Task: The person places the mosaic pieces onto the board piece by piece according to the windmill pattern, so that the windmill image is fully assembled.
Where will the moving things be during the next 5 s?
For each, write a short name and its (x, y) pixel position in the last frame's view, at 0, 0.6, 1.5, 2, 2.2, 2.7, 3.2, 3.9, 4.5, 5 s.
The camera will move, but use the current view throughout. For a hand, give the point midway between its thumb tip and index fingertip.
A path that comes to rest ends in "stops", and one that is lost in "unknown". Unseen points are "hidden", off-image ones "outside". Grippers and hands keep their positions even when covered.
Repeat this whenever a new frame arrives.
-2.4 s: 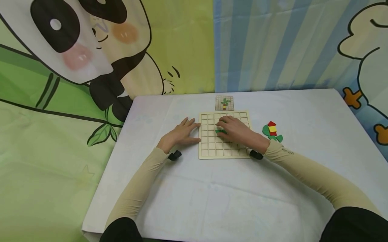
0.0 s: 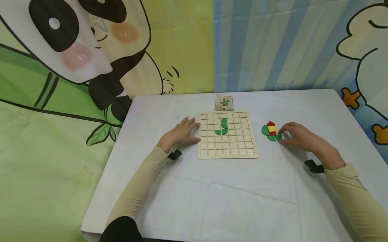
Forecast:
green quarter-circle piece: (279, 137) (279, 132) (281, 130) (281, 129) (282, 129) (281, 127) (275, 126) (252, 125) (235, 126) (232, 125)
right hand: (279, 139) (283, 135) (279, 130) (280, 131) (280, 131) (279, 129) (273, 127) (251, 127) (232, 128) (231, 125)

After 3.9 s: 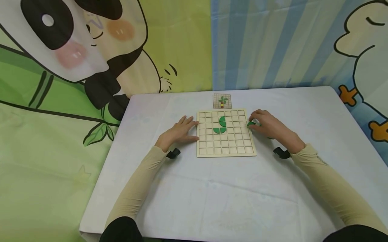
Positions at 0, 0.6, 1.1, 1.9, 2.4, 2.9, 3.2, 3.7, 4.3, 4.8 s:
green quarter-circle piece: (251, 124) (233, 124) (231, 123) stops
right hand: (249, 125) (230, 127) (229, 124) (229, 125) (231, 124) (230, 124) (230, 125) (230, 124) (235, 122) (247, 122)

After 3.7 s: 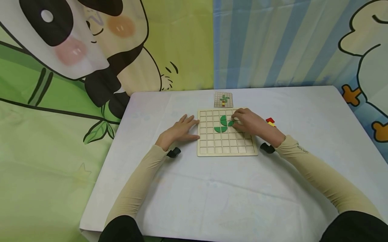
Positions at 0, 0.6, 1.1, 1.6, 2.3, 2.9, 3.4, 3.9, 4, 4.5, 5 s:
green quarter-circle piece: hidden hidden (272, 136) (272, 136) (271, 135) (269, 135) (253, 128) (240, 125) stops
right hand: (232, 123) (236, 121) (248, 121) (267, 122) (273, 137) (270, 138) (254, 132) (241, 126) stops

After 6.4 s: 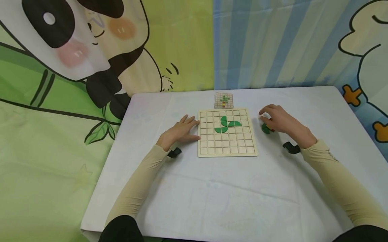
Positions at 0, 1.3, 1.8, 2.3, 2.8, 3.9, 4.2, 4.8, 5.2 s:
green quarter-circle piece: (266, 130) (264, 135) (264, 135) (263, 135) (263, 135) (232, 131) stops
right hand: (259, 117) (264, 136) (266, 137) (265, 137) (265, 137) (231, 133) stops

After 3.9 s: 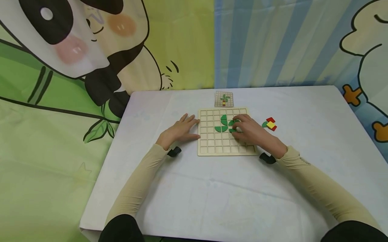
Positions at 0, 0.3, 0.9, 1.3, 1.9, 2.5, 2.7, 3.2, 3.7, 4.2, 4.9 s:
right hand: (232, 132) (232, 131) (232, 132) (232, 131) (233, 131) (231, 132) (230, 132) (231, 132) (231, 131) (230, 130) (255, 123)

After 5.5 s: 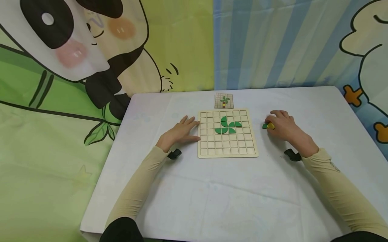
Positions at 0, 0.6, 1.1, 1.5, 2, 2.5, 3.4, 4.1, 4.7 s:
green quarter-circle piece: (265, 126) (260, 125) (260, 125) (260, 126) (256, 128) (257, 129) (256, 129) (234, 137) (232, 137)
right hand: (267, 126) (262, 128) (258, 126) (261, 126) (260, 132) (258, 130) (255, 132) (231, 139) (232, 139)

